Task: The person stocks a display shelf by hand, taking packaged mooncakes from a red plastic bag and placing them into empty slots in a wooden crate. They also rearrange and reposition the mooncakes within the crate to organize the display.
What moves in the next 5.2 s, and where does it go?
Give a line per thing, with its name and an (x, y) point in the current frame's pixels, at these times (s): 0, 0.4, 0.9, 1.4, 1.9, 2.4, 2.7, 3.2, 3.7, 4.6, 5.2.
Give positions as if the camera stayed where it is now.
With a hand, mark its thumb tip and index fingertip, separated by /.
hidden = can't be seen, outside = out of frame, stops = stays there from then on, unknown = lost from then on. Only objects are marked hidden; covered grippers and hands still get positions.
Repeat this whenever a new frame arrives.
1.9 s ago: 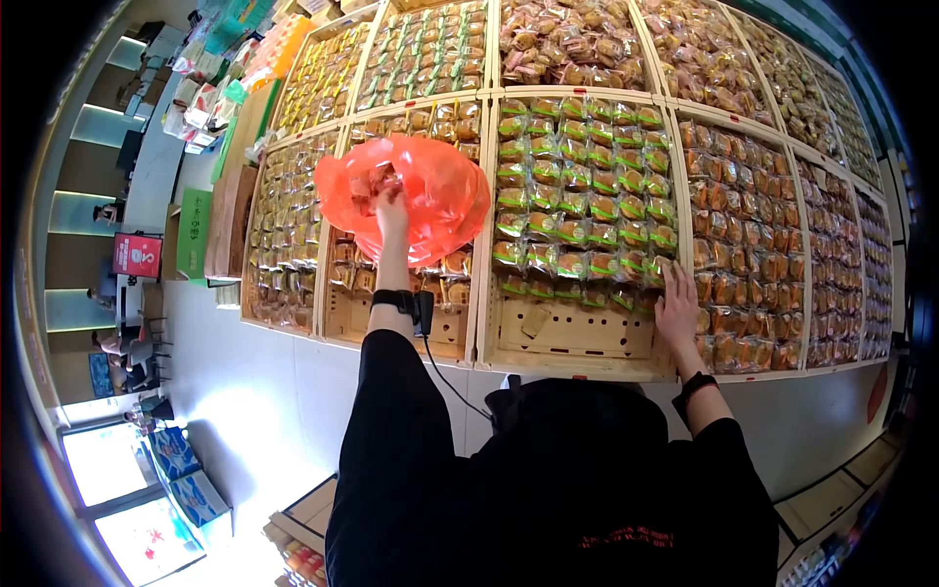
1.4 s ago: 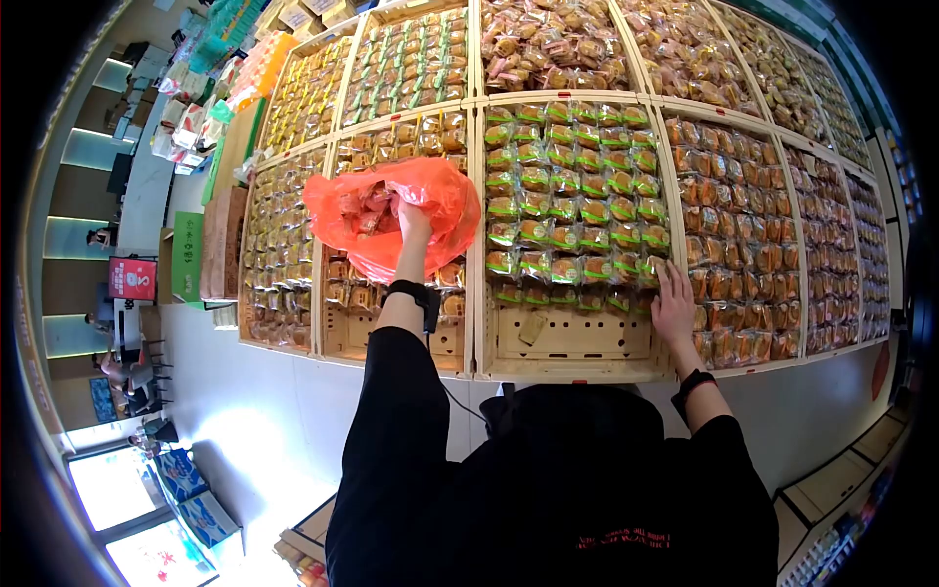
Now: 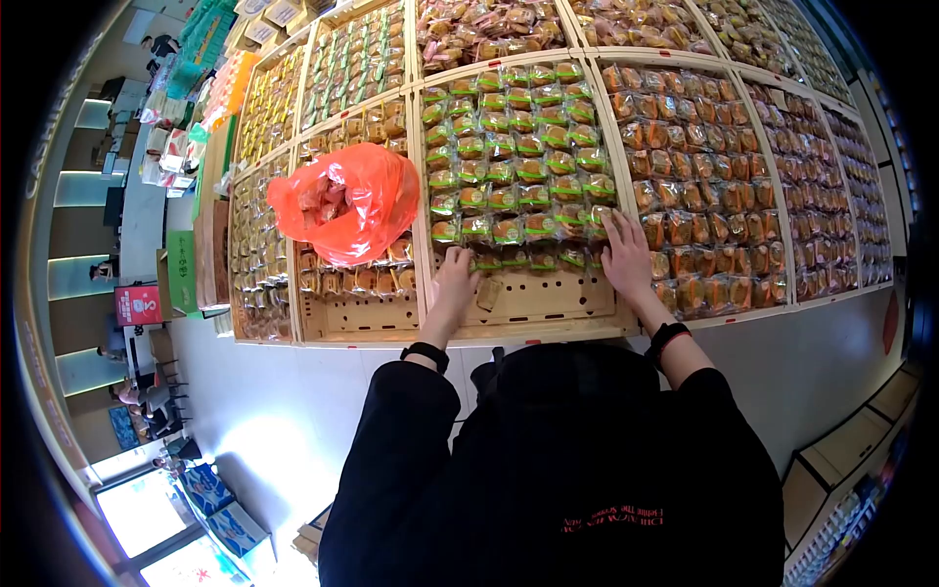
green-wrapped mooncake: hidden hidden hidden (325, 194) (451, 268) (493, 264) stops
green-wrapped mooncake: hidden hidden hidden hidden hidden hidden hidden hidden hidden (399, 246) (527, 260)
left hand: (474, 268)/(472, 249) (463, 265)/(467, 251) (328, 178)/(331, 180) (328, 192)/(331, 192) (449, 277)/(440, 277) (511, 280)/(506, 270) (490, 271)/(482, 252) (486, 268)/(480, 249) (334, 204)/(321, 200) (391, 249)/(393, 240) (524, 269)/(536, 253)

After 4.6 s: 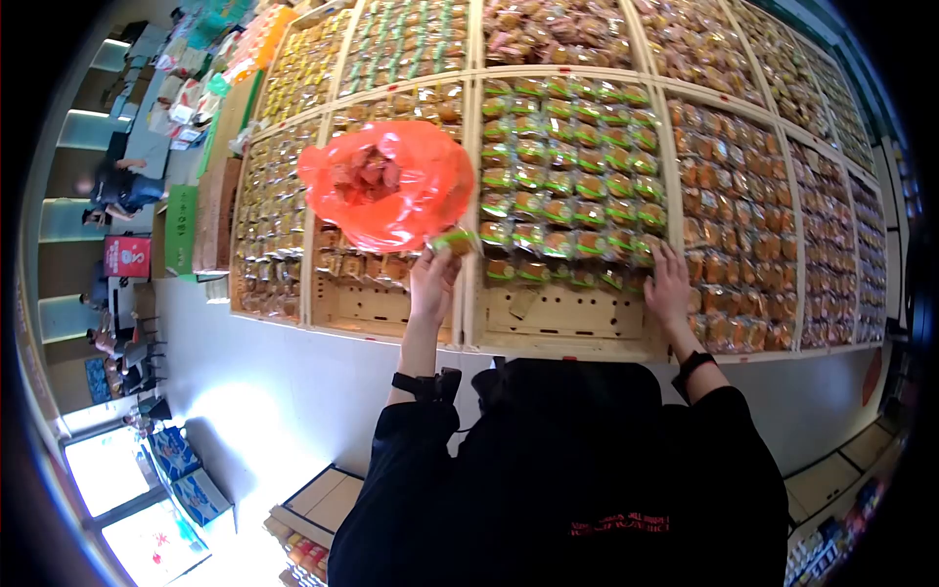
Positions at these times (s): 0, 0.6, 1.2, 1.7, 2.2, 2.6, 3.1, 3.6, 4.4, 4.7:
red plastic bag: (389, 185) (389, 185) (389, 185) (389, 185) (389, 185) (390, 183) (393, 190) (396, 183) (407, 173) (404, 176)
green-wrapped mooncake: (452, 242) (573, 276) (571, 273) (566, 277) stops
left hand: (445, 245)/(447, 235) (569, 284)/(582, 270) (569, 283)/(585, 265) (558, 286)/(567, 263) (547, 275)/(547, 257) (366, 192)/(358, 185) (341, 195)/(326, 203) (336, 218)/(334, 212) (376, 197)/(378, 185) (375, 194)/(368, 186)

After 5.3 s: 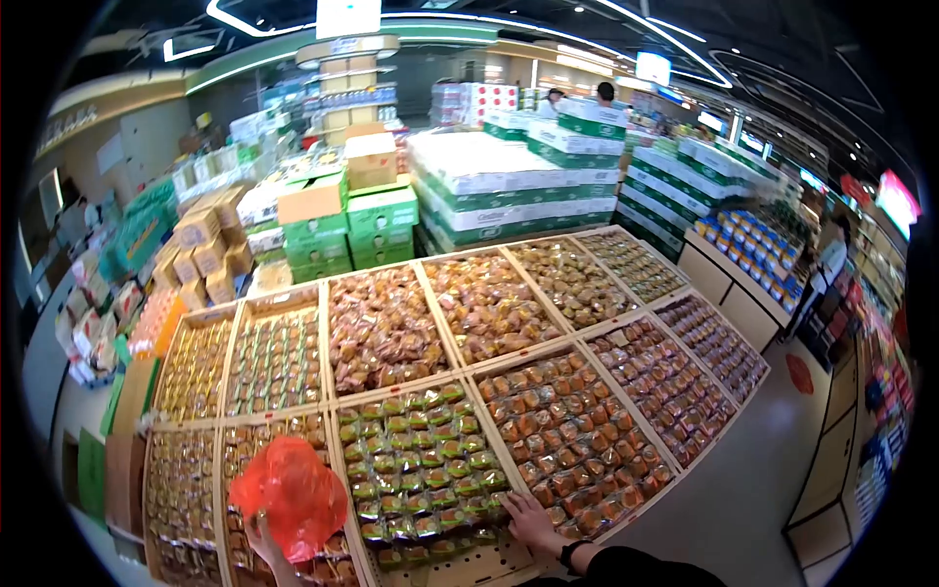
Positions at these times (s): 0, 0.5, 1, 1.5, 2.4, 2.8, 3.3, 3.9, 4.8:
green-wrapped mooncake: hidden (355, 533) (399, 512) (456, 558) (466, 536) (475, 534) (472, 536) (463, 538) (465, 540)
left hand: (260, 514)/(257, 510) (360, 532)/(346, 524) (412, 517)/(384, 501) (455, 565)/(464, 549) (480, 550)/(476, 534) (488, 546)/(494, 538) (480, 548)/(487, 535) (460, 543)/(468, 527) (317, 506)/(316, 498)

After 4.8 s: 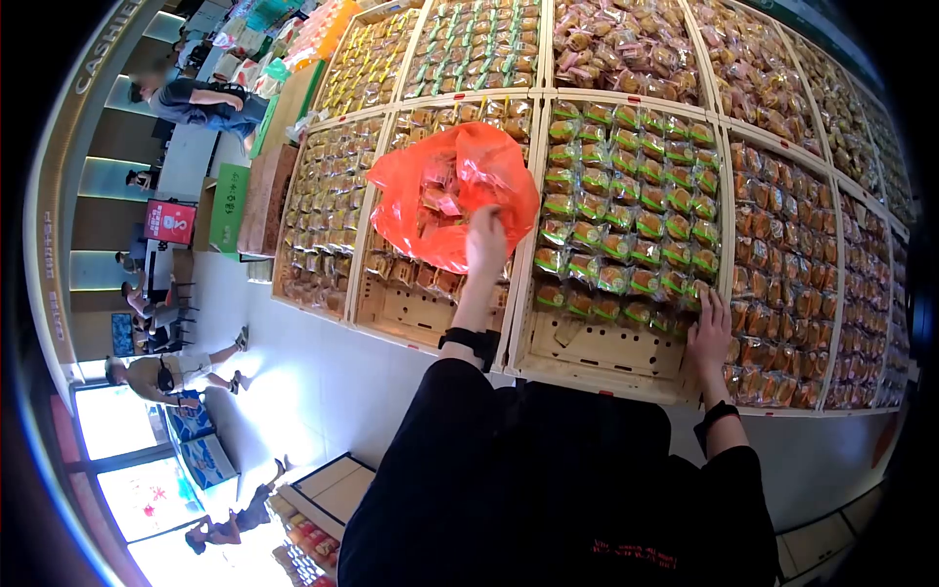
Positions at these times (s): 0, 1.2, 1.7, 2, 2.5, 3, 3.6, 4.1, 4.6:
green-wrapped mooncake: hidden (620, 309) (638, 313) (660, 323) stops
green-wrapped mooncake: hidden hidden hidden hidden hidden hidden (457, 215) (479, 218) (653, 310)
left hand: (495, 214)/(497, 204) (626, 310)/(624, 298) (660, 321)/(642, 305) (674, 361)/(676, 345) (681, 350)/(683, 340) (441, 222)/(434, 213) (458, 220)/(440, 206) (475, 227)/(470, 211) (659, 320)/(660, 309)
right hand: (702, 321)/(706, 288) (701, 324)/(711, 295) (704, 322)/(713, 292) (707, 319)/(714, 295) (704, 322)/(711, 295) (696, 328)/(707, 294) (691, 332)/(706, 296) (693, 324)/(710, 291) (715, 319)/(721, 299)

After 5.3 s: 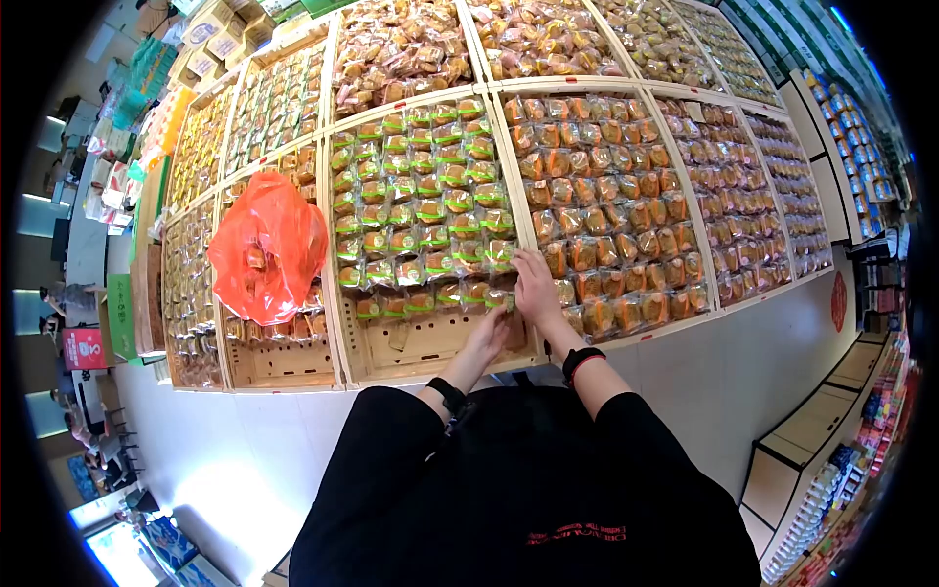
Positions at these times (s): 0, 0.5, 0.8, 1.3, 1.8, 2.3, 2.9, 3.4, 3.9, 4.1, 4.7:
green-wrapped mooncake: hidden hidden hidden hidden (287, 252) (263, 276) (355, 317) (367, 301) stops
left hand: (502, 302)/(506, 302) (506, 288)/(512, 291) (496, 299)/(500, 300) (282, 276)/(285, 273) (291, 255)/(273, 248) (261, 287)/(243, 267) (339, 334)/(336, 309) (355, 308)/(355, 296) (259, 277)/(254, 271) (262, 287)/(258, 272) (241, 294)/(227, 277)
right hand: (521, 274)/(515, 257) (514, 277)/(511, 260) (497, 308)/(492, 300) (498, 304)/(496, 301) (471, 341)/(469, 332) (464, 337)/(477, 332) (461, 337)/(465, 329) stops

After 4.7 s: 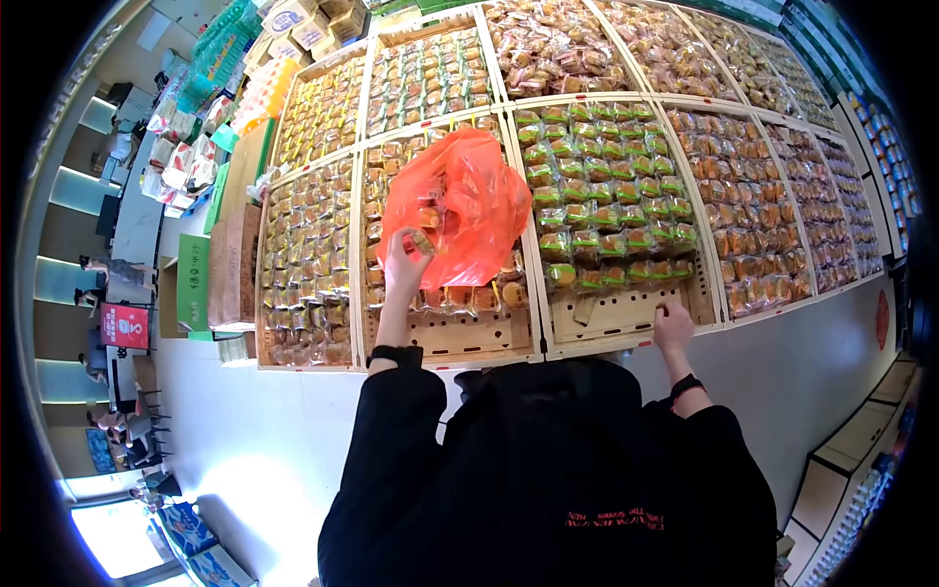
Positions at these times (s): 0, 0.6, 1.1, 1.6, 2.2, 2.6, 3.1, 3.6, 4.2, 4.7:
green-wrapped mooncake: (418, 242) (484, 256) (585, 294) (591, 276) (600, 276) (600, 279) (590, 277) stops
green-wrapped mooncake: hidden hidden hidden hidden hidden hidden hidden hidden (428, 190) (526, 212)
left hand: (433, 245)/(411, 225) (477, 255)/(483, 241) (583, 301)/(586, 277) (566, 304)/(569, 279) (589, 280)/(597, 268) (594, 278)/(591, 273) (443, 211)/(438, 196) (436, 167)/(425, 161) (443, 191)/(432, 185) (518, 206)/(528, 205)
right hand: (662, 304)/(660, 305) (663, 304)/(662, 305) (590, 302)/(590, 275) (588, 268)/(586, 269) (606, 277)/(605, 298) (607, 268)/(604, 283) (621, 311)/(628, 311) (625, 307)/(630, 310) (624, 309)/(628, 310) (586, 241)/(581, 236)

